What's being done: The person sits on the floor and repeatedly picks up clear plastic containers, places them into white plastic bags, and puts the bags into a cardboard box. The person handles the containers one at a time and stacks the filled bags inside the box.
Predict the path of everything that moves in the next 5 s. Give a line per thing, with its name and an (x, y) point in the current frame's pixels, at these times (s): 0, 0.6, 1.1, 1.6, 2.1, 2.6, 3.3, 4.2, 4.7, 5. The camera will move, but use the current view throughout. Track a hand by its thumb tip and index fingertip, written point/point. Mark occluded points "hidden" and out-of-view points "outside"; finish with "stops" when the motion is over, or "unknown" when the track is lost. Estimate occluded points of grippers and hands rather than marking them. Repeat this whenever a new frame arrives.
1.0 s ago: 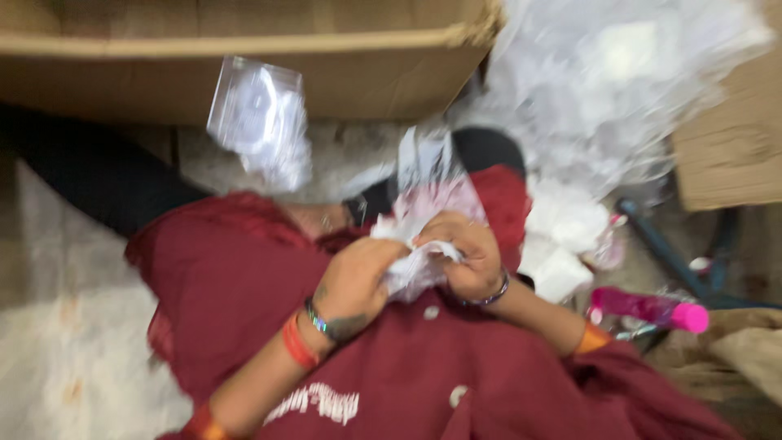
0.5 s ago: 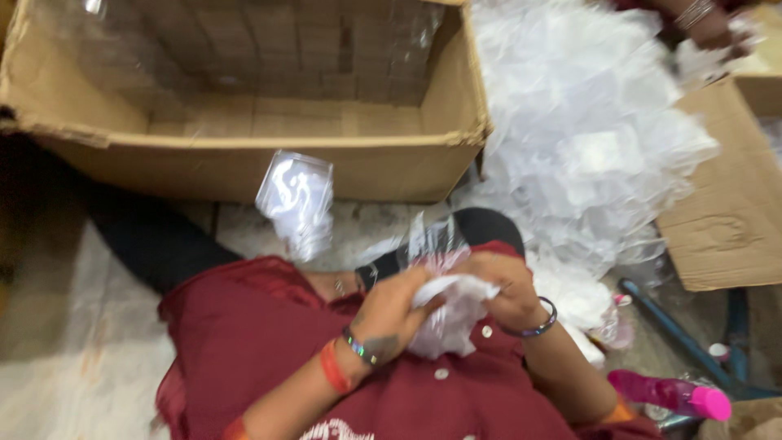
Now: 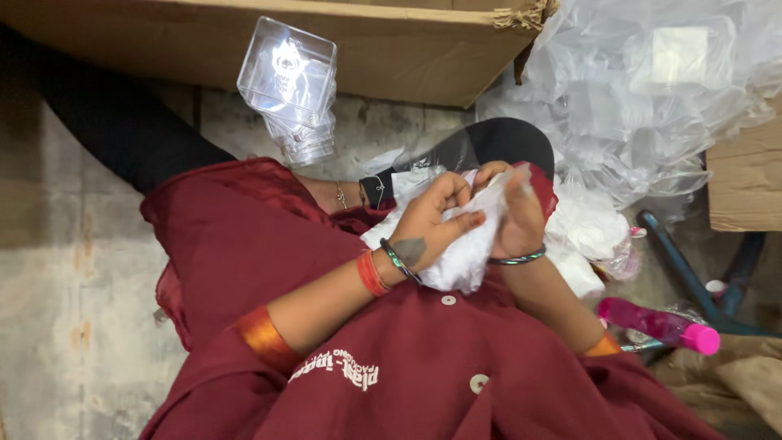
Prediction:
white cloth: (452, 244) (619, 233) (527, 235) (442, 239) (435, 242) (419, 239) (427, 27) (344, 155) (337, 179) (432, 229)
translucent plastic bag: (437, 161) (437, 161) (433, 175) (351, 231) (372, 219) (365, 205) (310, 94) (243, 41) (294, 98) (320, 85)
clear square plastic container: (288, 67) (288, 67) (288, 67) (288, 67) (288, 67) (288, 67) (285, 73) (288, 100) (311, 120) (327, 125)
left hand: (484, 218)/(467, 204) (424, 121)/(413, 122) (457, 155)/(447, 142) (369, 201)/(365, 187) (373, 189)/(364, 174) (362, 173)/(361, 175) (271, 113)/(256, 108) (249, 95)/(238, 69) (252, 96)/(254, 84) (280, 115)/(291, 123)
right hand: (513, 183)/(489, 186) (778, 171)/(724, 185) (527, 175)/(519, 137) (425, 189)/(420, 170) (414, 200)/(424, 195) (419, 176)/(416, 178) (323, 46)/(318, 19) (354, 103)/(346, 61) (349, 106)/(340, 90) (397, 199)/(370, 160)

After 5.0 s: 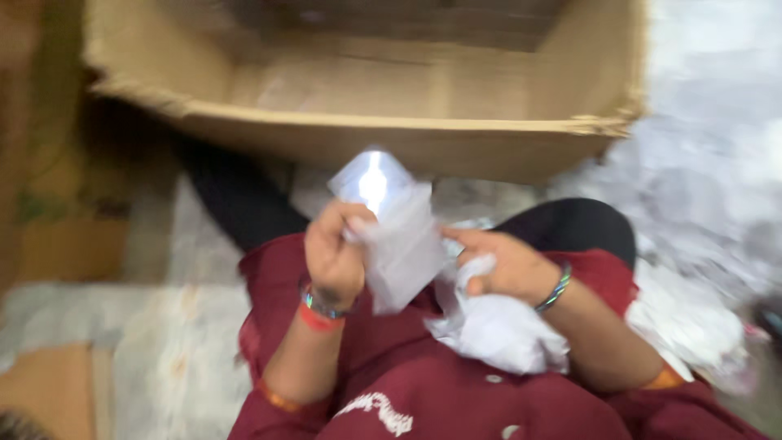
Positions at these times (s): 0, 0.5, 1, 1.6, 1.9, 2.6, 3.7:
white cloth: (499, 324) (610, 313) (681, 102) (463, 308) (455, 311) (434, 294) (476, 203)
translucent plastic bag: (403, 248) (602, 192) hidden hidden hidden hidden hidden
clear square plastic container: (403, 238) (608, 186) hidden hidden hidden hidden hidden
translucent plastic bag: hidden hidden hidden (461, 287) (452, 280) (437, 276) (389, 197)
left hand: (362, 216)/(370, 221) (436, 263)/(429, 237) (434, 255)/(423, 227) (446, 276)/(431, 250) (415, 241)/(415, 238) (392, 259)/(389, 236) (344, 210)/(332, 208)
right hand: (464, 290)/(439, 244) (640, 214)/(613, 198) (767, 14)/outside (469, 249)/(452, 242) (456, 246)/(442, 244) (449, 234)/(443, 229) (408, 162)/(413, 143)

